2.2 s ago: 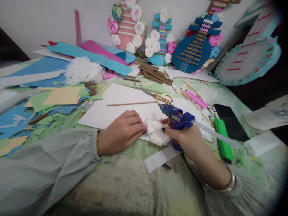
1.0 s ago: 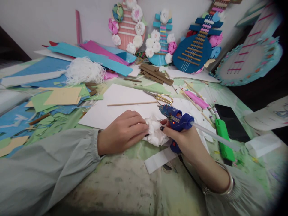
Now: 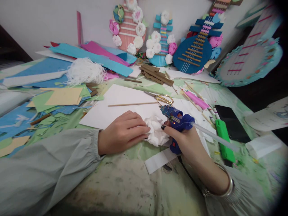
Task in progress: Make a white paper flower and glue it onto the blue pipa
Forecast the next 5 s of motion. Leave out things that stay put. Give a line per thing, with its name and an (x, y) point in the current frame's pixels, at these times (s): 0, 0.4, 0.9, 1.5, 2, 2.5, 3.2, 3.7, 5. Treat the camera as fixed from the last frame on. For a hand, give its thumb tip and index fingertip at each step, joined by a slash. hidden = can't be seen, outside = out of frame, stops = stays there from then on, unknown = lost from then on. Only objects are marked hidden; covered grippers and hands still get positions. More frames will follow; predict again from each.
blue hot glue gun: (178, 119) (177, 120) (178, 120) (177, 120) (177, 120) (178, 120) (176, 120) (174, 122) (172, 124)
left hand: (147, 137)/(152, 132) (147, 135)/(153, 131) (146, 139)/(151, 141) (151, 149)/(153, 152) (152, 150)/(155, 149) (152, 152)/(158, 151) (149, 136)/(152, 134) (149, 138)/(151, 138) (148, 136)/(145, 138)
right hand: (164, 127)/(164, 127) (164, 127)/(164, 127) (164, 126)/(164, 126) (163, 127)/(164, 129) (164, 128)/(165, 130) (164, 128)/(164, 129) (163, 129)/(164, 129) (162, 133)/(164, 131) (160, 135)/(164, 130)

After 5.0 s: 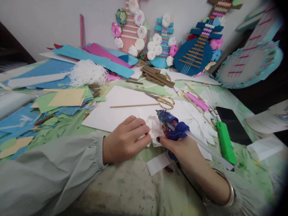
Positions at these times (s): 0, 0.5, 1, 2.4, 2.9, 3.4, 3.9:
blue hot glue gun: (173, 125) (177, 125) (177, 126) (168, 139) stops
white paper flower: (155, 131) (154, 130) (154, 131) (141, 135) stops
left hand: (150, 138)/(147, 140) (146, 131)/(143, 132) (147, 137)/(141, 135) (138, 132)/(135, 127) (138, 133)/(136, 128) (137, 130)/(135, 126) (137, 130)/(134, 124)
right hand: (162, 136)/(165, 132) (162, 133)/(167, 133) (163, 135)/(168, 133) (154, 147)/(156, 141) (154, 147)/(154, 141) stops

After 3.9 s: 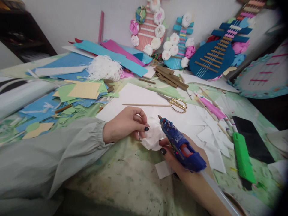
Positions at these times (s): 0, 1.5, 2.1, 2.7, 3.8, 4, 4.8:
blue hot glue gun: (181, 145) (186, 146) (186, 141) (186, 144) (176, 148) (175, 147) (190, 140)
left hand: (148, 130)/(146, 124) (147, 129)/(147, 122) (149, 130)/(148, 123) (151, 130)/(149, 122) (152, 130)/(150, 123) (152, 130)/(150, 123) (146, 136)/(149, 125)
right hand: (165, 150)/(164, 143) (168, 149)/(168, 145) (169, 145)/(166, 132) (169, 147)/(165, 137) (164, 148)/(163, 140) (163, 147)/(163, 140) (173, 141)/(174, 130)

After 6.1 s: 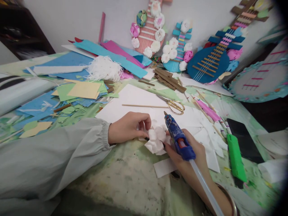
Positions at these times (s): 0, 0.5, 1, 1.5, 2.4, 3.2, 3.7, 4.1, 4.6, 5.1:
blue hot glue gun: (179, 137) (180, 137) (189, 137) (207, 131) (198, 129) (195, 129) (192, 130) (195, 130) stops
left hand: (149, 136)/(148, 130) (150, 134)/(148, 131) (151, 135)/(149, 131) (156, 140)/(153, 129) (158, 139)/(166, 132) (159, 138)/(164, 132) (158, 140)/(165, 133) (150, 145)/(167, 134) (153, 138)/(166, 132) (152, 134)/(157, 133)
right hand: (167, 143)/(171, 138) (167, 142)/(170, 137) (173, 140)/(176, 135) (182, 136)/(184, 137) (182, 137)/(185, 135) (178, 137)/(180, 134) (175, 137)/(176, 136) (178, 138)/(179, 135) (176, 139)/(177, 136) (175, 142)/(173, 138)

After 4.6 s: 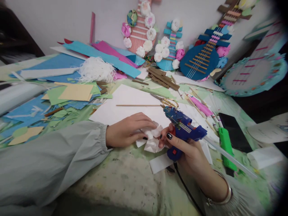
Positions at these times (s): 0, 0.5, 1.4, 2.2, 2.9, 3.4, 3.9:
left hand: (147, 136)/(159, 129) (146, 132)/(151, 131) (149, 137)/(151, 141) (143, 129)/(142, 129) (139, 136)/(135, 133) (143, 131)/(139, 133) (145, 132)/(140, 134)
right hand: (168, 135)/(169, 132) (168, 138)/(166, 134) (172, 135)/(169, 129) (165, 133)/(160, 128) (164, 137)/(160, 128) stops

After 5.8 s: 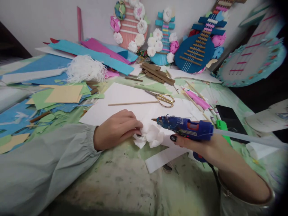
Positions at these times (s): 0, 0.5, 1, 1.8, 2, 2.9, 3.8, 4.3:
blue hot glue gun: (185, 128) (184, 134) (180, 131) (181, 133) (184, 132) (187, 121) (189, 121) (192, 119)
left hand: (140, 130)/(142, 129) (140, 130)/(142, 129) (140, 130)/(142, 129) (140, 130)/(142, 129) (140, 130)/(142, 129) (141, 133)/(150, 130) (140, 133)/(151, 129) (137, 139)/(139, 136)
right hand: (174, 137)/(176, 131) (174, 146)/(174, 137) (168, 141)/(166, 140) (169, 143)/(163, 139) (172, 142)/(167, 135) (172, 131)/(164, 125) (175, 128)/(166, 122) (177, 126)/(170, 120)

